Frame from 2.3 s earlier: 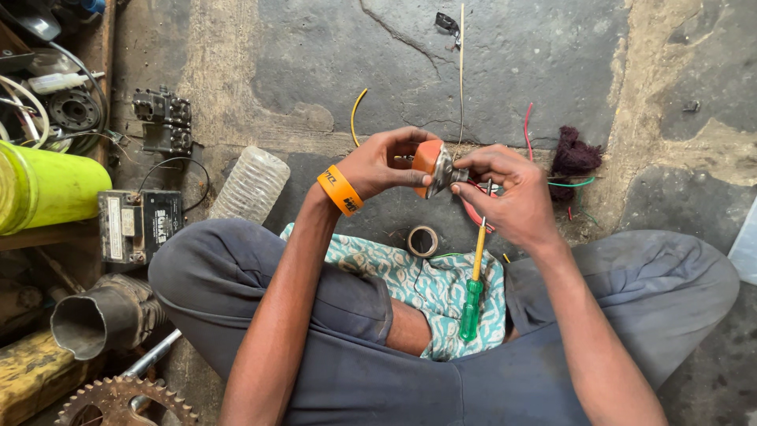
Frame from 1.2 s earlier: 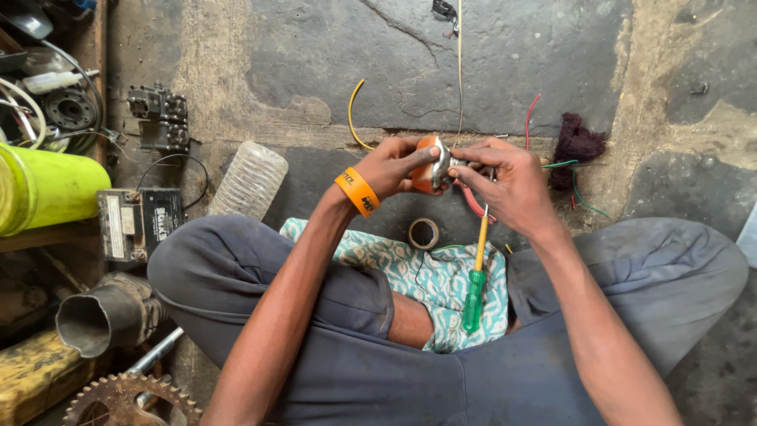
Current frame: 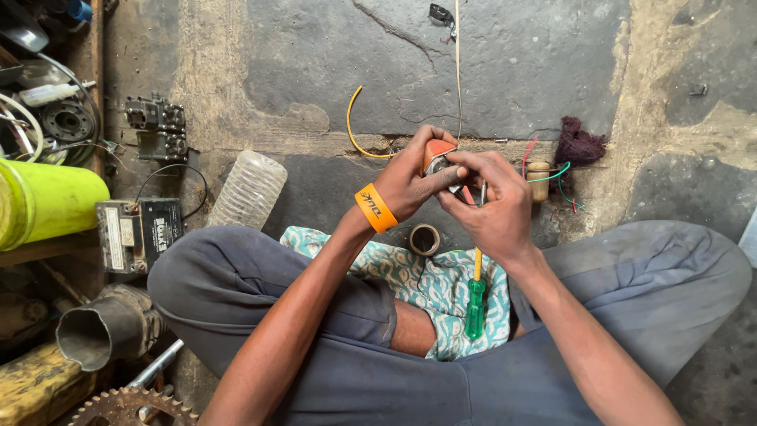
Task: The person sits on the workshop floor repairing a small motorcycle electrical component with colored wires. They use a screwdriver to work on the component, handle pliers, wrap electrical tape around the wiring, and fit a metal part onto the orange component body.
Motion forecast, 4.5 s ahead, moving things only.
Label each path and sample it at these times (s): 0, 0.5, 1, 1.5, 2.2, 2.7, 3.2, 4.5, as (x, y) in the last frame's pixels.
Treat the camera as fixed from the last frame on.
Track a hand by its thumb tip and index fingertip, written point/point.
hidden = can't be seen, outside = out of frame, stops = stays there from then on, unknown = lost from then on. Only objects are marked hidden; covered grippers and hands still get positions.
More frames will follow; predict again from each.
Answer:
left hand: (460, 171)/(451, 148) (439, 157)/(443, 145) (431, 147)/(445, 155) (439, 151)/(446, 150) (453, 167)/(456, 150) (430, 129)/(459, 150) (419, 123)/(458, 148) (445, 159)/(458, 145)
right hand: (440, 193)/(454, 153) (440, 203)/(463, 137) (468, 181)/(465, 164) (466, 185)/(462, 155) (460, 202)/(457, 181) (451, 201)/(452, 175) (454, 197)/(450, 173) (443, 190)/(455, 160)

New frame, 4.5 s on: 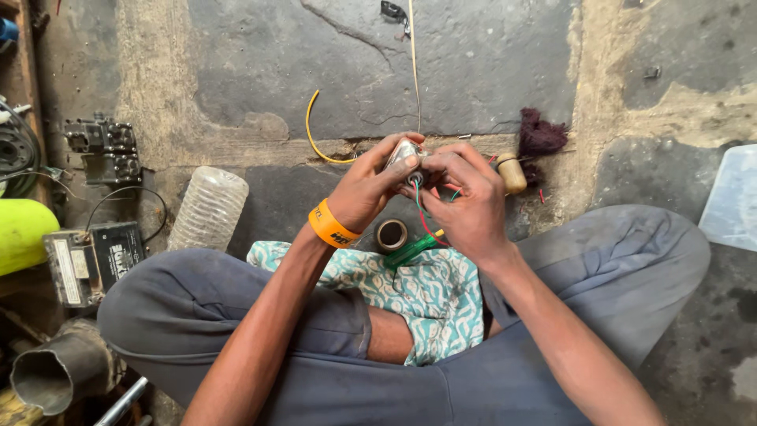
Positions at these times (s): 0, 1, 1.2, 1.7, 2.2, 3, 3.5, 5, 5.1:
orange indicator lamp with metal base and wires: (406, 161) (413, 166) (407, 161) (404, 157) (407, 158) (408, 161) (410, 166) (383, 110) (381, 110)
green and yellow screwdriver: (433, 238) (433, 238) (433, 238) (433, 238) (433, 238) (433, 238) (433, 238) (462, 246) (504, 225)
small metal screw: hidden (464, 132) (458, 120) (420, 155) (422, 158) (425, 158) (426, 163) hidden hidden
left hand: (406, 159)/(420, 143) (412, 165)/(429, 147) (406, 161)/(418, 140) (407, 159)/(413, 136) (416, 168)/(417, 135) (416, 165)/(421, 140) (427, 171)/(424, 160) (394, 111)/(388, 99) (393, 112)/(387, 99)
right hand: (407, 191)/(415, 161) (472, 137)/(473, 128) (464, 129)/(465, 124) (429, 158)/(425, 149) (429, 162)/(426, 155) (436, 164)/(428, 151) (438, 165)/(434, 158) (448, 227)/(471, 239) (496, 217)/(516, 236)

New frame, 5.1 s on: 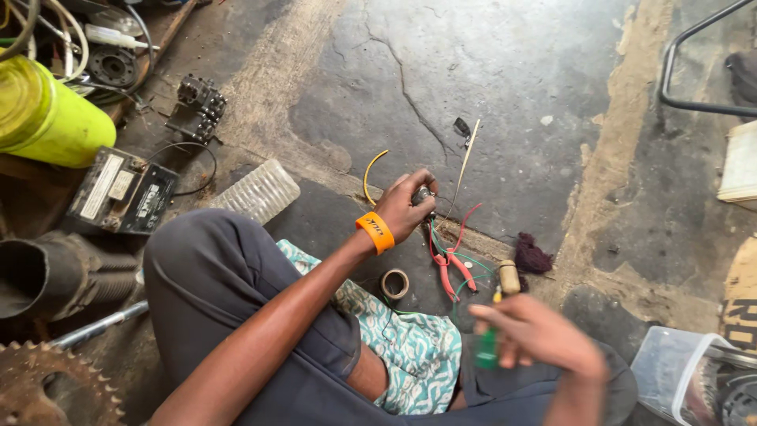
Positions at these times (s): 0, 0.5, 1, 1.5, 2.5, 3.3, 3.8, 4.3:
orange indicator lamp with metal base and wires: (421, 194) (413, 197) (413, 198) (412, 199) (400, 189) (407, 198) stops
green and yellow screwdriver: (492, 322) (522, 266) (490, 259) (490, 263) (471, 269) (477, 271) (490, 275) (486, 279)
left hand: (431, 200)/(429, 189) (421, 203)/(419, 191) (423, 202)/(419, 190) (423, 205)/(420, 192) (410, 204)/(414, 191) (417, 202)/(416, 190) (421, 203)/(425, 190) (419, 206)/(422, 195)
right hand: (481, 315)/(488, 340) (534, 299)/(529, 270) (502, 277)/(495, 258) (502, 278)/(491, 260) (486, 281)/(475, 273) (490, 284)/(475, 271) (502, 289)/(487, 275) (491, 299)/(485, 279)

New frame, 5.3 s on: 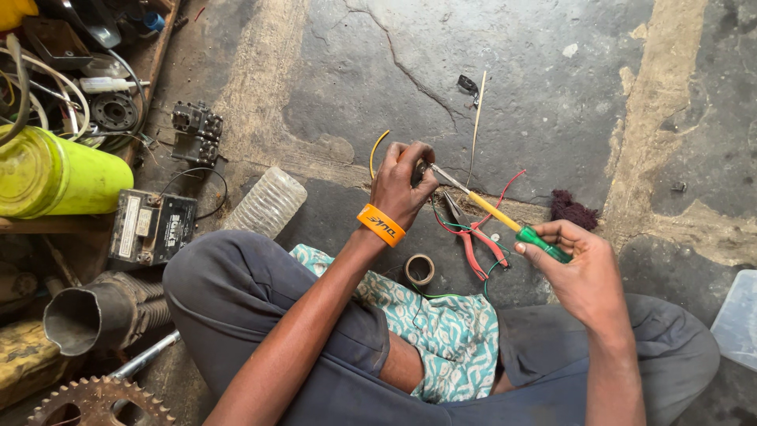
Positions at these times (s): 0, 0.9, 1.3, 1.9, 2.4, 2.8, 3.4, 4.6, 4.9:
orange indicator lamp with metal base and wires: (420, 169) (419, 167) (417, 161) (416, 163) (416, 162) (416, 161) (416, 161) (419, 184) (419, 183)
green and yellow screwdriver: (518, 230) (515, 232) (511, 231) (510, 236) (506, 235) (506, 236) (489, 239) (487, 263) (495, 257)
left hand: (430, 170)/(428, 158) (429, 171)/(428, 152) (427, 170)/(414, 139) (426, 170)/(414, 140) (425, 169)/(414, 141) (425, 167)/(413, 139) (425, 170)/(414, 141) (431, 198)/(418, 179) (429, 194)/(419, 176)
right hand: (522, 250)/(527, 237) (524, 247)/(526, 243) (523, 239)/(518, 242) (510, 244)/(523, 250) (504, 247)/(513, 250) (499, 246)/(506, 244) (493, 249)/(486, 259) (484, 277)/(492, 269) (492, 274)/(504, 250)

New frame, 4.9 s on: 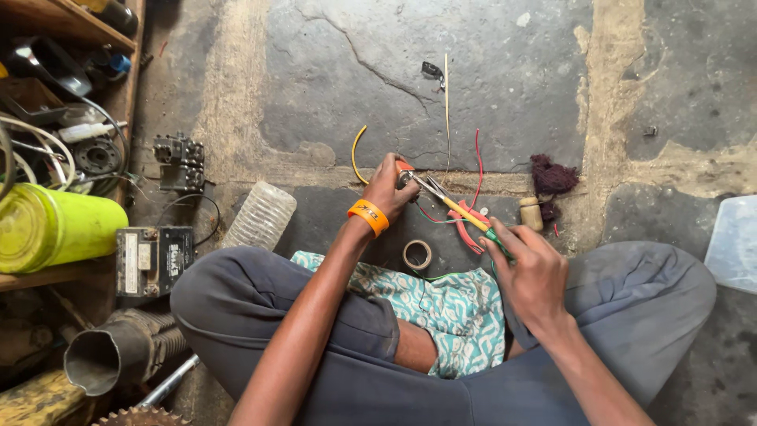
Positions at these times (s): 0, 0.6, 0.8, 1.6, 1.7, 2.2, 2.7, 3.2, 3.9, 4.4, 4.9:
orange indicator lamp with metal base and wires: (403, 173) (407, 174) (408, 171) (409, 161) (411, 162) (408, 172) (411, 164) (409, 167) (417, 154) (412, 169) (411, 172)
left hand: (415, 182)/(402, 166) (420, 183)/(403, 168) (421, 181)/(403, 168) (422, 170)/(404, 152) (423, 169)/(404, 152) (420, 176)/(400, 162) (424, 177)/(409, 151) (422, 175)/(402, 159) (428, 166)/(410, 143) (425, 178)/(405, 161) (422, 182)/(405, 162)
right hand: (486, 246)/(494, 221) (484, 247)/(485, 246) (490, 239)/(500, 226) (497, 226)/(492, 236) (491, 238)/(496, 234) (487, 237)/(488, 212) (494, 240)/(477, 245) (484, 244)/(483, 217) (484, 241)/(487, 225) (482, 245)/(480, 218) (479, 249)/(473, 231)

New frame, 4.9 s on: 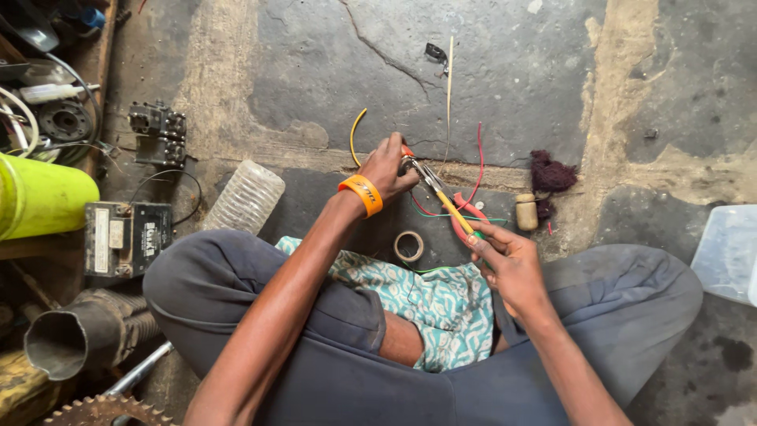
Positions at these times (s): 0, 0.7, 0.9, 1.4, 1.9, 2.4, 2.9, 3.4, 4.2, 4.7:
orange indicator lamp with metal base and wires: (406, 159) (416, 134) (413, 136) (409, 133) (410, 135) (408, 135) (410, 137) (409, 137) (411, 142) (402, 154)
green and yellow screwdriver: (471, 232) (487, 194) (485, 207) (486, 212) (487, 215) (485, 215) (484, 217) (485, 216) (476, 223) (475, 218)
left hand: (416, 170)/(400, 148) (422, 154)/(412, 122) (424, 151)/(416, 121) (420, 145)/(411, 119) (420, 151)/(417, 121) (420, 151)/(416, 123) (420, 153)/(415, 124) (420, 152)/(413, 123) (420, 159)/(411, 129) (414, 165)/(401, 144)
right hand: (470, 242)/(465, 224) (497, 207)/(488, 195) (488, 215)/(482, 199) (491, 221)/(485, 205) (493, 221)/(483, 208) (493, 221)/(482, 210) (494, 221)/(481, 211) (495, 220)/(482, 212) (489, 227)/(469, 223) (471, 232)/(474, 206)

